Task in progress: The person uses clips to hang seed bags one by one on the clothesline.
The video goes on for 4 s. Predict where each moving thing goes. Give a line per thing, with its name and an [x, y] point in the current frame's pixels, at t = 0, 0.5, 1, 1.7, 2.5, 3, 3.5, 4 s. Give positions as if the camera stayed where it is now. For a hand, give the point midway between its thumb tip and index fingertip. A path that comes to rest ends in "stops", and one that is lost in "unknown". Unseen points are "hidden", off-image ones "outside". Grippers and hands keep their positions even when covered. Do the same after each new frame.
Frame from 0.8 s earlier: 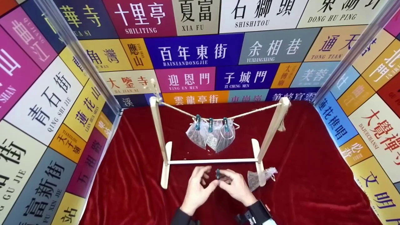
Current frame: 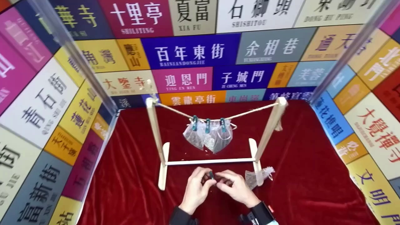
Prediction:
dark teal clip: [212, 176] [216, 174] [218, 180] [223, 163] [235, 119] [237, 119] stops
translucent mesh seed bag: [253, 179] [253, 179] [252, 180] [249, 174] [243, 144] [242, 137] [242, 131] [241, 131]
left hand: [218, 173] [224, 168] [225, 169] [225, 156] [239, 112] [241, 107] stops
right hand: [221, 176] [264, 164] [267, 169] [260, 164] [252, 130] [252, 123] [252, 115] [247, 114]

